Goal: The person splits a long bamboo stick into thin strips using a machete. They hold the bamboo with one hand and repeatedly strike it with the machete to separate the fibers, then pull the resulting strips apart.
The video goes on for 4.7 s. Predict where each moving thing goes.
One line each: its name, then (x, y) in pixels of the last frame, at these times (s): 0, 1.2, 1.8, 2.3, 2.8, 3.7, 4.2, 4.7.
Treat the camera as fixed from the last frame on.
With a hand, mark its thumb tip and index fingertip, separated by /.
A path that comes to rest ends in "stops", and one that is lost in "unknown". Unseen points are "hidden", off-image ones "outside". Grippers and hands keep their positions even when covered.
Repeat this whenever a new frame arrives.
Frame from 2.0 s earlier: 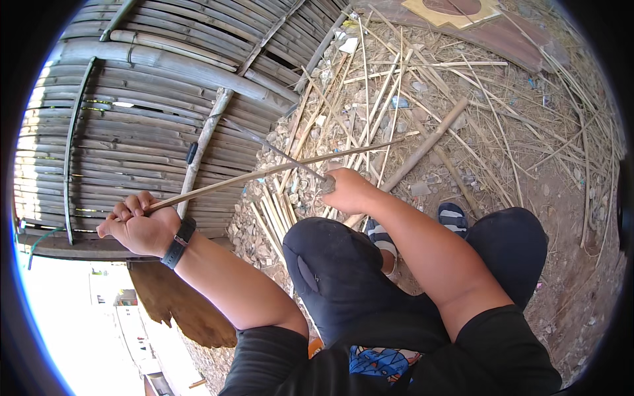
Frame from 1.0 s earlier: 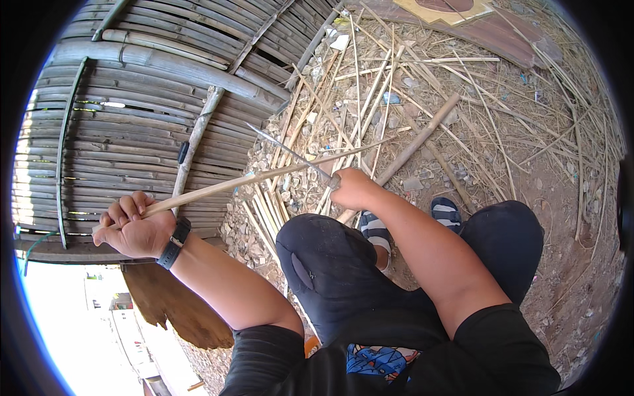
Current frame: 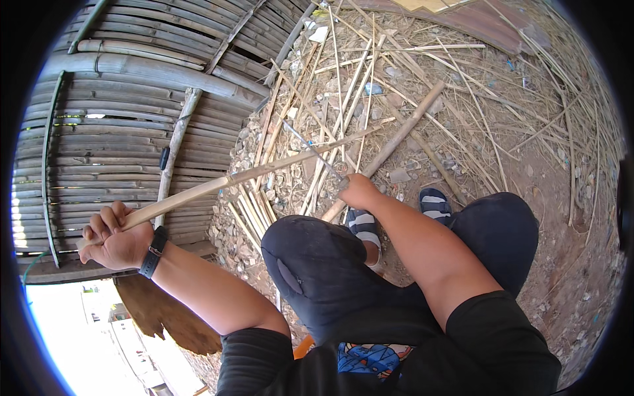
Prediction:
machete with wooden handle: (317, 154) (337, 144) (297, 152) (338, 145) (311, 153) (273, 166) (279, 160) (286, 152)
left hand: (76, 255)/(90, 232) (75, 269)/(90, 233) (86, 275)/(99, 239) (82, 270)/(96, 235) (76, 277)/(92, 241) (79, 263)/(95, 232) (75, 253)/(95, 227) (78, 250)/(98, 236)
right hand: (342, 193)/(346, 183) (346, 184)/(349, 179) (321, 193)/(322, 182) (345, 184)/(351, 179) (336, 186)/(340, 176) (311, 194)/(313, 182) (316, 192)/(319, 178) (315, 180)/(326, 169)

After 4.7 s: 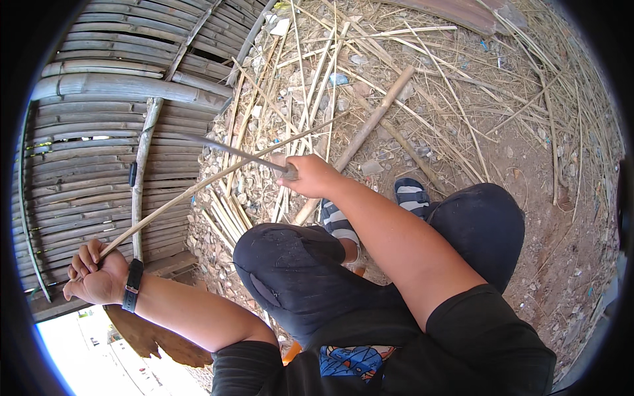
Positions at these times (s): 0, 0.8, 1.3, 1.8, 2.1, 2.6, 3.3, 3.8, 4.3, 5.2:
long thin bamboo strip: (198, 186) (199, 191) (195, 191) (192, 189) (189, 196) (192, 205) (192, 199) (193, 199) (197, 200) (188, 194)
machete with wooden handle: (250, 157) (288, 145) (256, 155) (211, 173) (265, 145) (297, 137) (253, 160) (266, 159) (257, 159) (291, 133)
left hand: (59, 290)/(74, 272) (67, 297)/(80, 275) (58, 301)/(70, 289) (49, 287)/(68, 283) (57, 290)/(75, 280) (63, 314)/(81, 300) (66, 296)/(81, 284) (66, 299)/(81, 289) (71, 296)/(85, 288) (61, 296)/(76, 286)
right hand: (282, 184)/(294, 171) (301, 182)/(312, 172) (282, 192)/(289, 177) (264, 202)/(267, 183) (303, 189)/(310, 186) (321, 183)/(324, 178) (297, 192)/(298, 180) (301, 191)/(301, 178) (298, 191)/(297, 178) (296, 179)/(301, 176)

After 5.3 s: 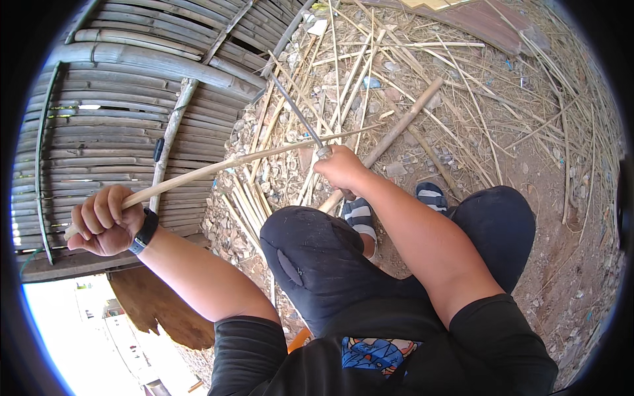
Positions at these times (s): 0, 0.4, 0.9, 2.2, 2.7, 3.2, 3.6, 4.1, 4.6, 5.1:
long thin bamboo strip: (218, 166) (182, 181) (181, 179) (198, 192) (200, 192) (203, 196) (207, 196) (206, 198) (216, 190) (216, 167)
machete with wooden handle: (302, 120) (247, 143) (274, 147) (287, 151) (279, 158) (259, 167) (261, 167) (281, 161) (272, 160) (284, 146)
left hand: (69, 245)/(90, 236) (61, 253)/(88, 232) (55, 262)/(81, 232) (67, 278)/(93, 263) (67, 282)/(93, 265) (71, 288)/(97, 271) (71, 288)/(96, 273) (71, 289)/(97, 275) (69, 289)/(95, 272) (55, 255)/(82, 239)
right hand: (316, 166)/(320, 163) (299, 193)/(307, 155) (338, 204)/(343, 175) (350, 206)/(351, 182) (355, 211)/(354, 187) (336, 222)/(337, 195) (338, 217)/(335, 188) (347, 208)/(344, 181) (341, 212)/(340, 185) (339, 200)/(341, 176)

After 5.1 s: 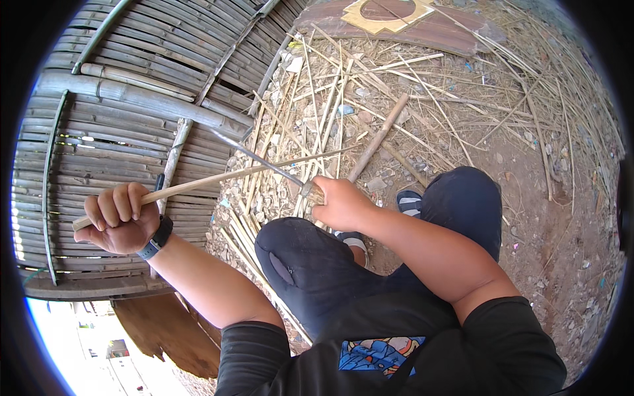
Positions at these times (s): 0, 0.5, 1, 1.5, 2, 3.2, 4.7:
long thin bamboo strip: (216, 178) (218, 180) (217, 183) (216, 187) (216, 191) (223, 183) (227, 191)
machete with wooden handle: (269, 165) (292, 158) (281, 161) (276, 166) (281, 162) (296, 160) (287, 164)
left hand: (75, 238)/(102, 228) (78, 240)/(104, 230) (78, 248)/(106, 238) (84, 250)/(111, 240) (86, 256)/(111, 247) (89, 242)/(117, 233) (96, 259)/(124, 250)
right hand: (319, 206)/(319, 187) (331, 197)/(334, 185) (324, 204)/(324, 186) (320, 206)/(322, 187) (311, 203)/(321, 187) (330, 200)/(336, 185) (335, 199)/(333, 182)

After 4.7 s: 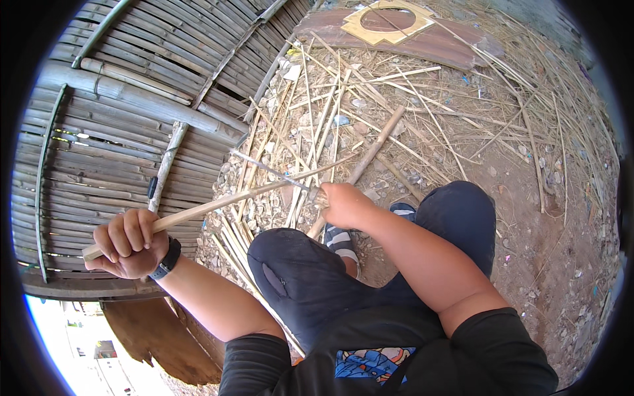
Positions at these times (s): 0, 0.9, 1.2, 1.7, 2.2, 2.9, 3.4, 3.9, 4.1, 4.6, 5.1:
machete with wooden handle: (280, 175) (292, 171) (253, 192) (312, 173) (311, 176) (304, 176) (291, 179) (256, 201) (295, 181) (271, 186) (261, 186)
right hand: (327, 212)/(325, 195) (325, 207)/(328, 193) (314, 225)/(313, 206) (331, 209)/(334, 194) (325, 214)/(329, 202) (320, 217)/(326, 203) (320, 222)/(325, 209) (312, 237)/(312, 217) (323, 220)/(327, 206) (314, 227)/(316, 208) (311, 223)/(310, 206)

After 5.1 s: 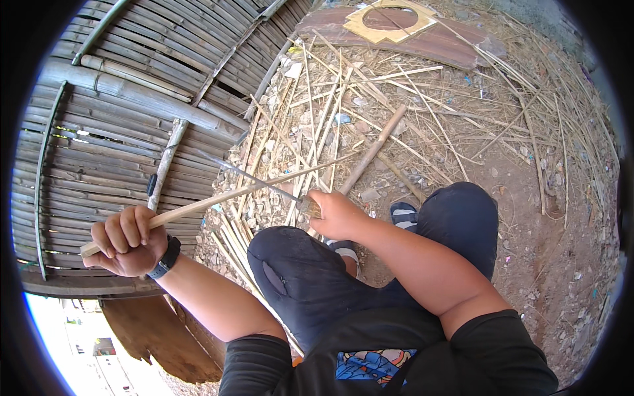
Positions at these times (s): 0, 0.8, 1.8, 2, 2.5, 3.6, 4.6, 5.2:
machete with wooden handle: (263, 182) (274, 177) (280, 172) (282, 170) (305, 160) (280, 165) (320, 165) (264, 179)
right hand: (313, 221)/(313, 203) (319, 216)/(320, 197) (320, 213)/(320, 195) (318, 212)/(319, 195) (321, 205)/(327, 191) (321, 212)/(324, 198) (333, 208)/(337, 198) (318, 220)/(322, 204)

